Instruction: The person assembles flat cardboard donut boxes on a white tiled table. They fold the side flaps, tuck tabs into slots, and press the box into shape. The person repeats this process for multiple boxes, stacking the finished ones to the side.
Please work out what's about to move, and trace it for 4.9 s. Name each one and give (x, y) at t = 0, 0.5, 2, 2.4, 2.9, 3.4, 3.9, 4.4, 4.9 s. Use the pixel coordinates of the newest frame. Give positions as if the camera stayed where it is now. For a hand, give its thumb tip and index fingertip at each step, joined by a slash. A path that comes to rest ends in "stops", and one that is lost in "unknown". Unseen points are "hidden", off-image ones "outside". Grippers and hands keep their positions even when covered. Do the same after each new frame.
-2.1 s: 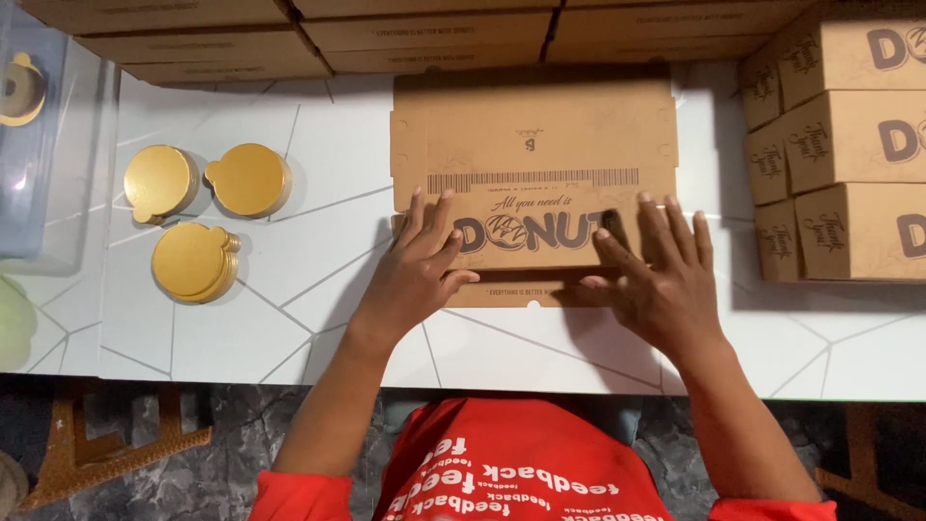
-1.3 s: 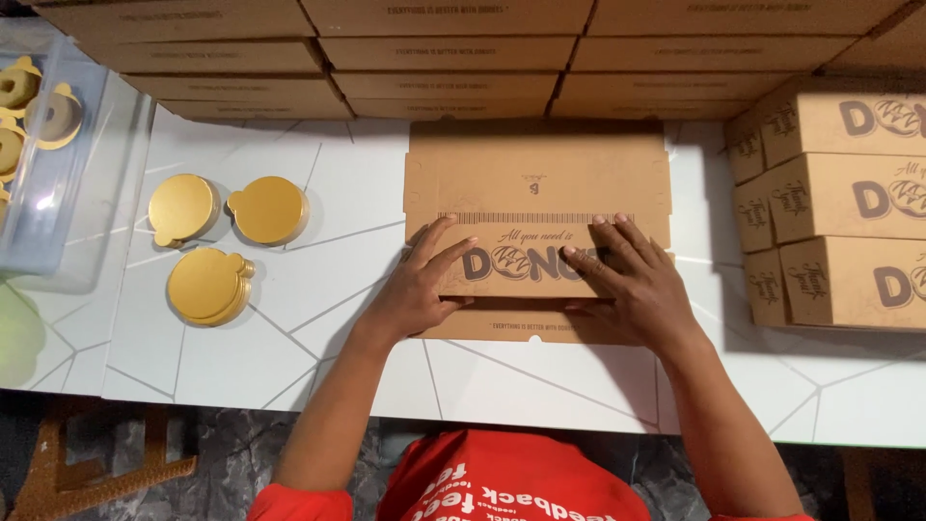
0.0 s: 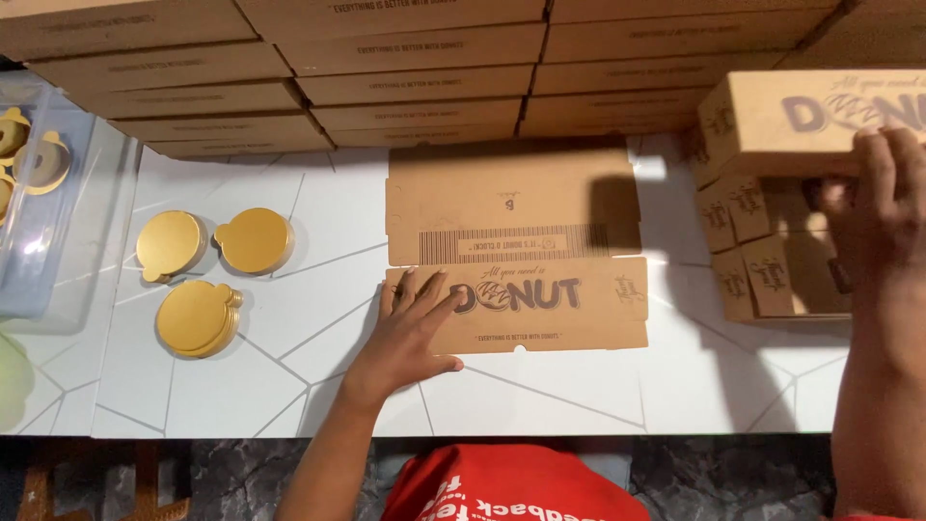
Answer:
assembled cardboard donut box: (854, 123) (854, 105) (845, 103) stops
flat cardboard donut box blank: (514, 243) (514, 243) (504, 239) (501, 242) (496, 243) (498, 245) (511, 167) (499, 275) (502, 271)
left hand: (458, 366)/(463, 294) (447, 352)/(447, 311) (443, 367)/(431, 305) (458, 371)/(439, 310) (438, 339)/(425, 324) (386, 297)/(401, 295) (320, 154)/(278, 126) (403, 217)/(382, 176) (462, 220)/(456, 173)
right hand: (846, 179)/(858, 143) (876, 151)/(883, 107) (640, 318)/(638, 291) (660, 323)/(629, 280) (670, 340)/(616, 299) (647, 312)/(621, 308) (809, 135)/(863, 96) (591, 196)/(600, 150) (576, 209)/(578, 172)

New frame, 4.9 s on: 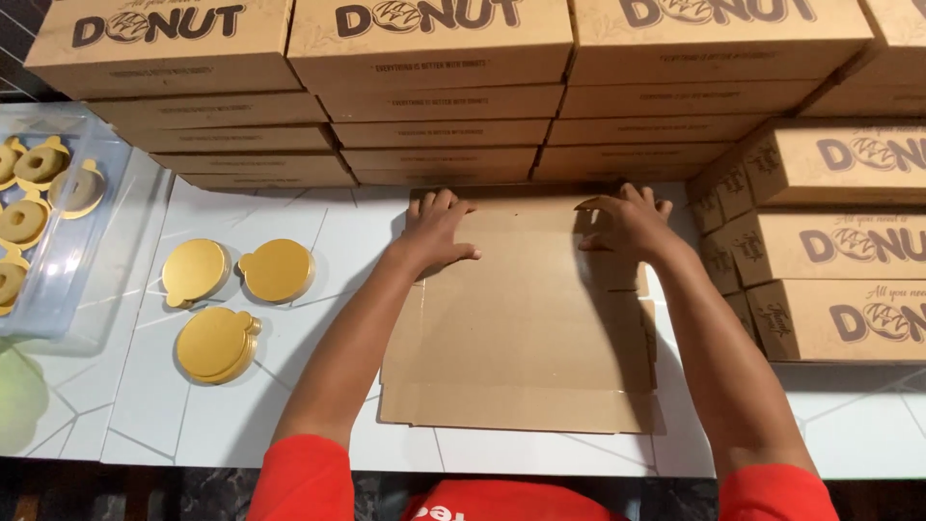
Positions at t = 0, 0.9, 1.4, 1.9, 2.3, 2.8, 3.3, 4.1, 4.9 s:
left hand: (477, 255)/(472, 211) (455, 259)/(459, 233) (486, 260)/(496, 234) (505, 254)/(512, 232) (471, 260)/(481, 235) (456, 252)/(462, 227) (494, 261)/(498, 233) (469, 377)/(462, 373) (455, 393)/(460, 354)
right hand: (586, 247)/(588, 212) (566, 265)/(569, 234) (534, 260)/(529, 229) (526, 258)/(516, 226) (558, 259)/(552, 233) (582, 258)/(581, 230) (536, 262)/(531, 235) (587, 386)/(556, 371) (580, 418)/(591, 360)

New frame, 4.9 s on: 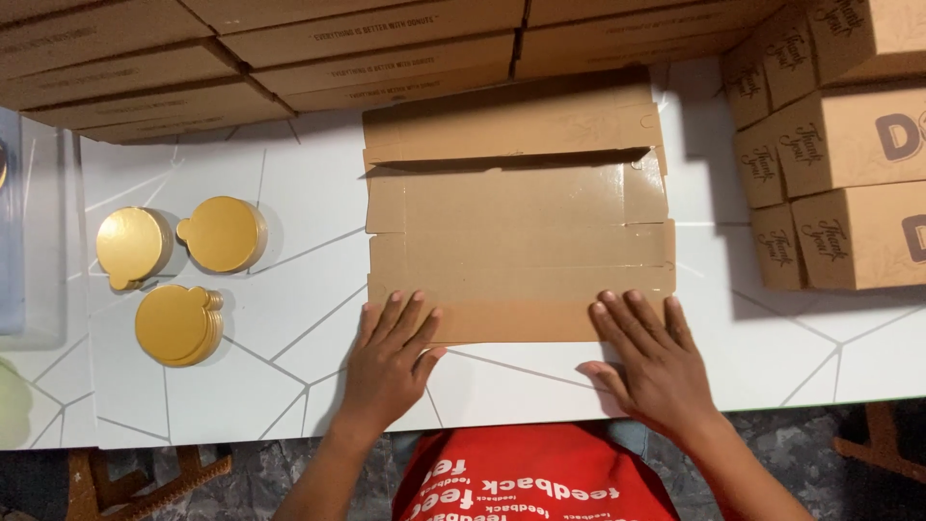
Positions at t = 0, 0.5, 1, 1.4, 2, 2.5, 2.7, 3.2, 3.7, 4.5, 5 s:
left hand: (444, 350)/(443, 310) (477, 361)/(475, 318) (441, 341)/(437, 309) (434, 333)/(434, 324) (463, 256)/(456, 214) (517, 278)/(504, 214) (517, 278)/(509, 218) (453, 288)/(440, 227) (447, 289)/(440, 231) (511, 295)/(504, 224) (475, 294)/(461, 221)
right hand: (582, 368)/(593, 306) (559, 362)/(559, 316) (583, 336)/(577, 307) (607, 324)/(595, 308) (554, 222)/(559, 194) (563, 223)/(603, 211) (558, 223)/(583, 201) (574, 276)/(577, 214) (567, 279)/(566, 220) (521, 294)/(522, 222) (558, 293)/(558, 221)

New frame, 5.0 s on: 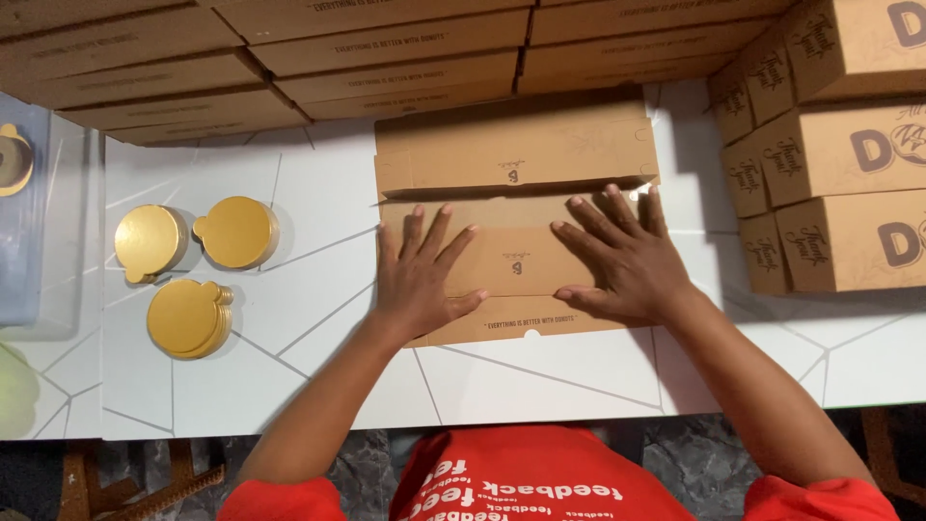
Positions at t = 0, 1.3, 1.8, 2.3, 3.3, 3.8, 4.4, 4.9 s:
flat cardboard donut box blank: (518, 243) (519, 246) (520, 267) (518, 246) (522, 270) (528, 273) (531, 279) (530, 284)
left hand: (480, 295)/(468, 227) (490, 314)/(489, 218) (487, 332)/(499, 334) (432, 154)/(426, 162) (453, 247)/(460, 234) (472, 298)/(466, 283) (501, 313)/(504, 267) (492, 322)/(468, 256)
right hand: (559, 297)/(560, 228) (545, 301)/(550, 223) (574, 338)/(554, 325) (548, 337)/(542, 316) (555, 322)/(552, 294) (605, 257)/(633, 252) (568, 286)/(576, 254) (568, 296)/(582, 233)

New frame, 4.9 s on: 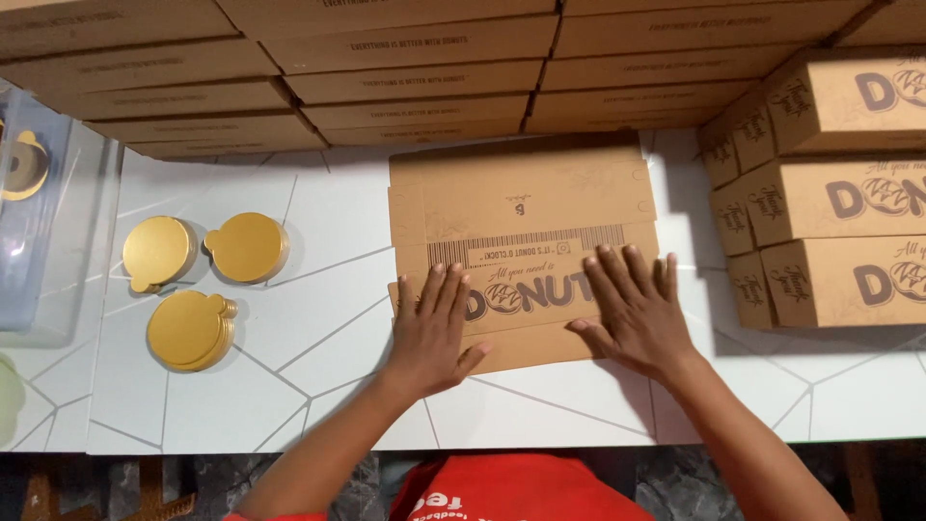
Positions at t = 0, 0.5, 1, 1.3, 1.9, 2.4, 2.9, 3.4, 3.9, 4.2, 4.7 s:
flat cardboard donut box blank: (530, 310) (529, 309) (534, 314) (536, 310) (533, 308) (535, 310) (535, 284) (531, 287) (528, 277) stops
left hand: (493, 345)/(471, 280) (496, 354)/(468, 275) (465, 350)/(432, 271) (511, 369)/(488, 286) (480, 385)/(468, 285) (458, 363)/(454, 277) (437, 229)/(432, 199) (486, 229)/(527, 212) (591, 243)/(591, 183) (590, 245)/(587, 178) (586, 246)/(592, 160)
right hand: (566, 323)/(580, 263) (559, 335)/(569, 264) (571, 359)/(579, 279) (540, 374)/(544, 290) (573, 359)/(566, 280) (588, 363)/(595, 310) (586, 346)/(590, 336) (585, 388)/(584, 372) (614, 320)/(618, 293) (604, 204)/(630, 172) (601, 197)/(595, 166)

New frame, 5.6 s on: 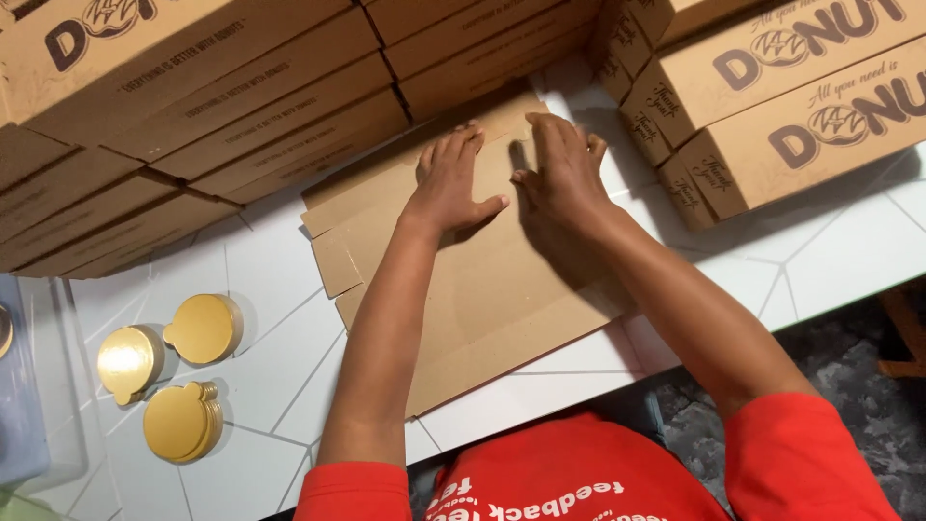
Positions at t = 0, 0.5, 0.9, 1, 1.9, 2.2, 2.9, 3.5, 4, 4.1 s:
left hand: (507, 201)/(483, 137) (493, 164)/(482, 140) (496, 171)/(482, 139) (496, 170)/(483, 138) (499, 175)/(484, 139) (500, 177)/(486, 141) (514, 210)/(485, 172) (516, 211)/(486, 169) (523, 217)/(487, 169) (523, 219)/(488, 169)
right hand: (516, 178)/(530, 116) (510, 189)/(505, 164) (512, 186)/(502, 156) (507, 177)/(497, 147) (550, 211)/(562, 157) (557, 215)/(568, 158) (543, 200)/(528, 182) (525, 178)/(507, 148) (561, 238)/(543, 215) (577, 242)/(566, 213)

